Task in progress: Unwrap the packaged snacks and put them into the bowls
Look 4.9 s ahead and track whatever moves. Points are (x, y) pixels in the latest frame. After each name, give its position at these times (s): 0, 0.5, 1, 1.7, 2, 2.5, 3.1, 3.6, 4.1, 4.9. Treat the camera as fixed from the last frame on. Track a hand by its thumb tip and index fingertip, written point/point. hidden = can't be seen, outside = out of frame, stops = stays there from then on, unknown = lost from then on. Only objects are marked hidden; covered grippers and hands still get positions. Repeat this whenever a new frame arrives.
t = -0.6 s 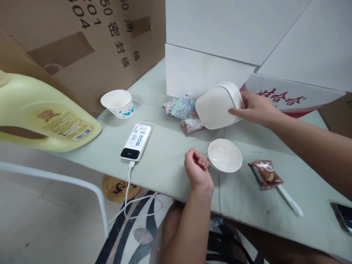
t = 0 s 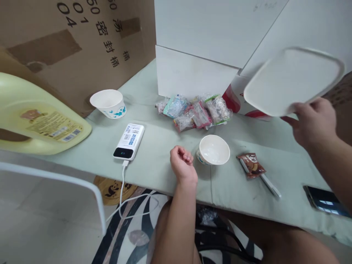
white rectangular plastic bowl: (234, 119) (257, 133) (257, 133) (267, 137) (275, 142) stops
round white paper bowl: (213, 151) (224, 147) (246, 139) (241, 139) (246, 137) stops
brown snack packet: (251, 165) (251, 165) (255, 163) (257, 174) (257, 174) (251, 167) (266, 155) (271, 146) stops
green-edged biscuit packet: (216, 109) (216, 109) (216, 109) (216, 109) (216, 109) (216, 109) (216, 109) (216, 109) (221, 101) (245, 164)
clear plastic wrap sheet: hidden hidden hidden hidden hidden hidden hidden hidden (230, 101) (251, 164)
left hand: (180, 144)/(182, 155) (214, 146)/(212, 146) (237, 148)/(229, 141) (235, 150)/(231, 141) (247, 157)/(243, 147) (272, 177)/(260, 160) (248, 158)/(254, 169) (235, 130)/(229, 135) (235, 101)/(229, 93) (233, 156)/(225, 150)

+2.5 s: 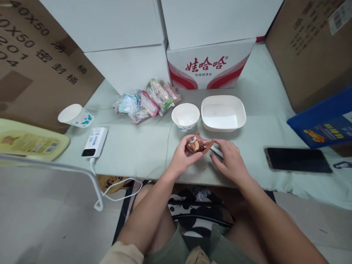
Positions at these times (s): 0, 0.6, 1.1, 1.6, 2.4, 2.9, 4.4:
brown snack packet: (198, 145) (215, 129) (224, 119) stops
white utility knife: (216, 151) (216, 151) (216, 151) (216, 151) (216, 151) (216, 151) (197, 153)
green-edged biscuit packet: (159, 95) (159, 95) (159, 95) (152, 88) (180, 144) (167, 142) (155, 135)
clear plastic wrap sheet: hidden hidden hidden (153, 88) (178, 143) (165, 142) (154, 136)
left hand: (201, 151)/(198, 137) (176, 138)/(191, 147) (157, 115)/(155, 121) (156, 86)/(150, 79) (157, 140)/(159, 135) (169, 152)/(168, 139) (162, 141)/(146, 127)
right hand: (212, 154)/(210, 143) (213, 133)/(220, 124) (204, 144)/(202, 141) (203, 144)/(200, 141) (184, 155)/(188, 143) (180, 164)/(169, 161) (195, 158)/(197, 153)

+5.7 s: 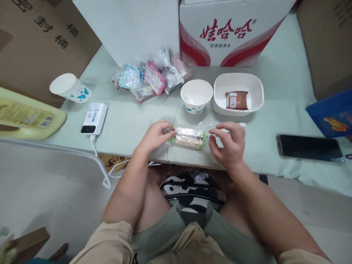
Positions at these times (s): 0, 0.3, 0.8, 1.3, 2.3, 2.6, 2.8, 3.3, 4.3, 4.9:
green-edged biscuit packet: (189, 137) (186, 138) (186, 139) (186, 140) (201, 133) (203, 133) (231, 125) (247, 95) (222, 93) (222, 93)
clear plastic wrap sheet: (189, 136) (186, 135) (183, 142) (181, 148) (179, 147) (171, 152) (175, 164) (185, 172) (168, 176) (183, 162)
left hand: (177, 133)/(174, 132) (173, 125)/(169, 129) (173, 141)/(168, 136) (173, 136)/(166, 138) (171, 153)/(174, 134) (167, 151)/(171, 131) (157, 164)/(165, 141) (170, 163)/(179, 141) (158, 163)/(170, 145) (170, 150)/(175, 139)
right hand: (210, 137)/(206, 133) (203, 140)/(198, 130) (207, 147)/(197, 151) (199, 148)/(191, 143) (194, 144)/(192, 133) (203, 132)/(201, 128) (239, 128)/(228, 122) (249, 83)/(254, 83) (229, 84)/(228, 92) (209, 138)/(212, 141)

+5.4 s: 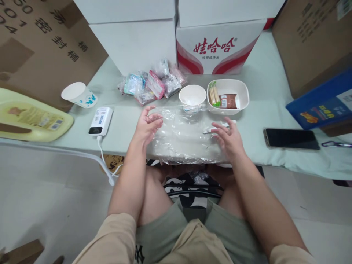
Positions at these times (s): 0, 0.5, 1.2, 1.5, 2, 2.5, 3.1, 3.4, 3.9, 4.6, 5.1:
clear plastic wrap sheet: (187, 136) (188, 133) (192, 134) (192, 133) (193, 138) (192, 136) (200, 137) (201, 145) (201, 148) (182, 140) (187, 134)
left hand: (164, 121)/(155, 107) (166, 122)/(161, 119) (164, 125)/(165, 120) (167, 118)/(166, 119) (174, 129)/(170, 127) (170, 127)/(164, 118) (173, 135)/(170, 127) (157, 134)/(153, 135) (180, 128)/(179, 129) (162, 114)/(174, 119) (180, 132)/(182, 129)
right hand: (214, 128)/(220, 121) (214, 128)/(215, 124) (226, 126)/(230, 131) (220, 126)/(224, 120) (228, 122)/(228, 120) (220, 131)/(230, 118) (231, 131)/(227, 128) (255, 134)/(254, 135) (231, 153)/(234, 142) (183, 134)/(190, 138) (199, 129)/(196, 127)

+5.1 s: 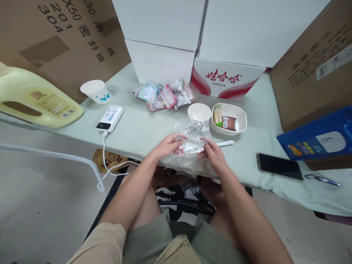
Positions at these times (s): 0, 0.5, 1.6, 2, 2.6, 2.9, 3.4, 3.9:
clear plastic wrap sheet: (191, 145) (192, 149) (196, 140) (196, 145) (195, 142) (202, 135) (188, 139) (211, 100)
left hand: (185, 142)/(187, 140) (182, 137)/(184, 143) (190, 137)/(187, 133) (190, 138)/(187, 132) (182, 145)/(184, 133) (183, 134)/(178, 129) (191, 131)/(186, 131) (209, 101)/(210, 100)
right hand: (203, 142)/(200, 140) (209, 147)/(206, 139) (207, 140)/(208, 134) (208, 139)/(207, 140) (202, 144)/(207, 137) (206, 143)/(209, 145) (204, 143)/(196, 145) (205, 142)/(200, 144)

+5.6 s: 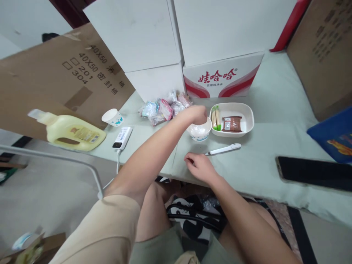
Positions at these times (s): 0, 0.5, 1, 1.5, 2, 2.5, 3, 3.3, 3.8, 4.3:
white utility knife: (223, 150) (223, 150) (223, 150) (223, 150) (225, 153) (197, 154) (194, 152) (192, 150) (204, 153) (215, 149)
pink wrapped snack packet: (166, 109) (162, 105) (186, 150) (184, 150) (175, 142) (186, 151) (178, 149) (182, 143) (175, 140) (185, 157)
left hand: (202, 123)/(203, 122) (167, 109)/(163, 106) (170, 145)/(172, 141) (177, 148)/(184, 142) (172, 146)/(170, 133) (185, 162)/(181, 136) (172, 145)/(173, 142) (180, 149)/(174, 133) (171, 143)/(167, 135) (175, 143)/(175, 145)
right hand: (188, 161)/(183, 163) (184, 163)/(180, 166) (186, 158)/(189, 144) (186, 173)/(181, 161) (227, 155)/(224, 150) (194, 156)/(195, 156) (195, 157)/(193, 157) (194, 155)/(194, 153) (206, 157)/(205, 155) (193, 161)/(191, 149)

